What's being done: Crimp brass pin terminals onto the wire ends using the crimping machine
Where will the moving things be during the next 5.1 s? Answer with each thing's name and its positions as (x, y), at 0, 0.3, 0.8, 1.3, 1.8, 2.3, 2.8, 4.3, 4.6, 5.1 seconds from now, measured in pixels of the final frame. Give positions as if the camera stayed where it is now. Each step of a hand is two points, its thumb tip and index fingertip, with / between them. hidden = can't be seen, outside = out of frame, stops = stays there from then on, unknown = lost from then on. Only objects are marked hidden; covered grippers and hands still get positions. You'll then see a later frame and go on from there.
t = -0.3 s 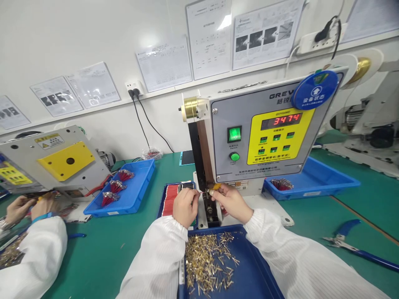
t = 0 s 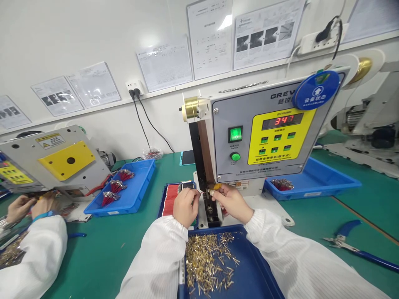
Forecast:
right hand: (211, 191)/(214, 196) (211, 191)/(214, 195) (211, 191)/(214, 196) (211, 191)/(214, 196) (211, 191)/(214, 195) (212, 191)/(215, 195) (212, 190)/(215, 195) (212, 190)/(215, 195) (212, 190)/(215, 195) (219, 189)/(222, 195)

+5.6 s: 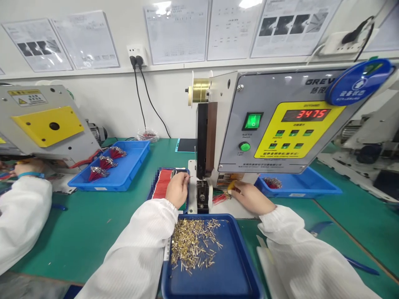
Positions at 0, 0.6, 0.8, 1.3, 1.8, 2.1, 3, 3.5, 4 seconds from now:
red and green wire assembly with brass pin: hidden (227, 196) (221, 207) (204, 196) (202, 183) (201, 182) (201, 183) (202, 191) (203, 214)
left hand: (187, 177)/(189, 179) (189, 180)/(193, 180) (189, 180)/(193, 181) (189, 180)/(194, 179) (192, 180)/(195, 182) (190, 181)/(195, 183) (190, 182)/(196, 182) (183, 180)/(188, 176) (203, 205)/(207, 205)
right hand: (230, 188)/(233, 193) (229, 193)/(228, 193) (221, 199)/(220, 198) (206, 189)/(208, 190) (207, 178)/(208, 185) (206, 179)/(208, 185) (206, 179)/(208, 185) (211, 185)/(210, 188) (204, 211)/(208, 211)

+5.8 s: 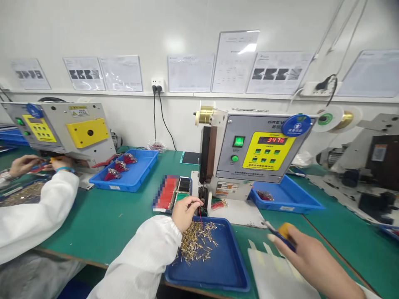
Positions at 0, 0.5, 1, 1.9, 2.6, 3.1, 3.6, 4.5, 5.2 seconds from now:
blue-handled cutting pliers: (282, 238) (217, 209) (220, 209) (222, 206) (221, 207) (221, 208) (220, 208) (222, 204) (222, 207)
red and green wire assembly with brass pin: (200, 212) (198, 206) (204, 209) (206, 206) (205, 207) (205, 206) (204, 205) (205, 204) (206, 207)
left hand: (199, 201)/(202, 203) (197, 196)/(200, 198) (202, 200)/(205, 202) (204, 197)/(209, 200) (205, 198)/(209, 200) (205, 198)/(209, 200) (205, 197)/(209, 200) (205, 195)/(208, 198) (208, 198)/(210, 203)
right hand: (272, 235)/(287, 249) (216, 212)/(216, 212) (219, 213)/(215, 213) (221, 211)/(216, 210) (220, 212)/(216, 211) (220, 213)/(216, 212) (219, 211)/(222, 218) (221, 209)/(219, 206) (221, 210)/(219, 210)

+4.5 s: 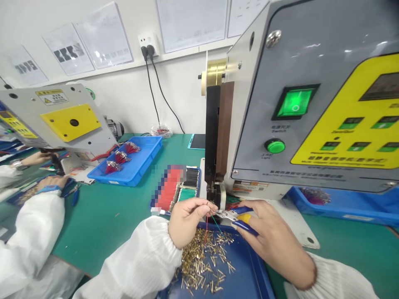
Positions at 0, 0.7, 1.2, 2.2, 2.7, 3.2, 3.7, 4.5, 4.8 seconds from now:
blue-handled cutting pliers: (238, 218) (237, 225) (237, 227) (238, 226) (239, 228) (239, 225) (240, 219) stops
red and green wire assembly with brass pin: (209, 218) (210, 226) (209, 226) (209, 227) (209, 228) (210, 226) (210, 222) (215, 222) (214, 222)
left hand: (210, 205)/(215, 207) (214, 212)/(218, 218) (214, 211)/(216, 219) (216, 213)/(219, 220) (217, 216)/(219, 223) (214, 211)/(216, 218) (213, 209)/(214, 214) (214, 208)/(214, 210) (213, 208)/(214, 210)
right hand: (237, 223)/(234, 216) (236, 226)/(234, 223) (236, 227)/(242, 230) (235, 226)/(241, 229) (238, 230)/(244, 232) (240, 222)/(242, 225) (240, 221)/(240, 220) (238, 222)/(242, 219) (238, 221)/(240, 216)

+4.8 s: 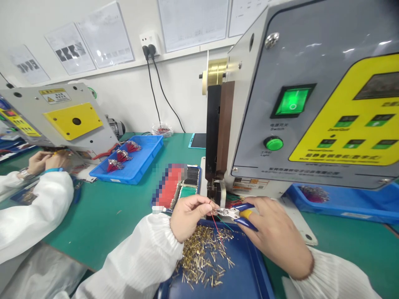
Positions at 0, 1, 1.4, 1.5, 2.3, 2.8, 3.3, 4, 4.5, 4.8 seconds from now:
blue-handled cutting pliers: (240, 214) (237, 218) (238, 218) (238, 218) (238, 225) (242, 236) (335, 264) (359, 274) stops
red and green wire assembly with brass pin: (214, 218) (218, 221) (218, 221) (217, 221) (221, 226) (220, 225) (219, 209) (219, 219) (216, 202) (212, 191)
left hand: (213, 204)/(215, 207) (211, 206)/(217, 208) (211, 206)/(215, 209) (211, 206)/(215, 208) (211, 206)/(216, 210) (211, 205)/(216, 210) (211, 210)/(213, 218) (201, 199)/(205, 200) (194, 172)/(199, 174) (197, 179)/(203, 179)
right hand: (237, 218)/(240, 213) (236, 221)/(238, 220) (237, 220)/(239, 220) (237, 220)/(238, 218) (233, 225)/(248, 242) (239, 225)/(248, 266) (338, 276)/(342, 268) (218, 216)/(210, 205) (219, 190)/(220, 193) (217, 183)/(220, 189)

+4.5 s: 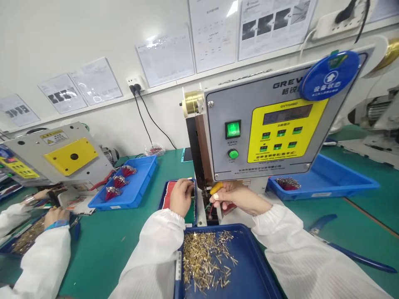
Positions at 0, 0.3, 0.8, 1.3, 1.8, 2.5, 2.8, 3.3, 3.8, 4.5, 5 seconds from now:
red and green wire assembly with brass pin: (211, 207) (207, 198) (206, 199) (205, 198) (203, 194) (225, 194) (229, 204) (229, 206) (228, 206) hidden hidden
left hand: (190, 185)/(194, 186) (193, 191)/(199, 190) (193, 193)/(199, 192) (193, 194)/(200, 193) (194, 194)/(200, 192) (193, 191)/(196, 190) (193, 192)/(195, 191) (194, 191)/(196, 191) (195, 192)/(196, 192) stops
right hand: (211, 196)/(214, 199) (210, 191)/(213, 195) (210, 189)/(212, 196) (210, 189)/(213, 196) (209, 189)/(214, 196) (231, 190)/(233, 195) (237, 197)/(240, 201) (234, 197)/(234, 200) (235, 199)/(234, 200) (208, 272)/(209, 255) (219, 251)/(223, 252)

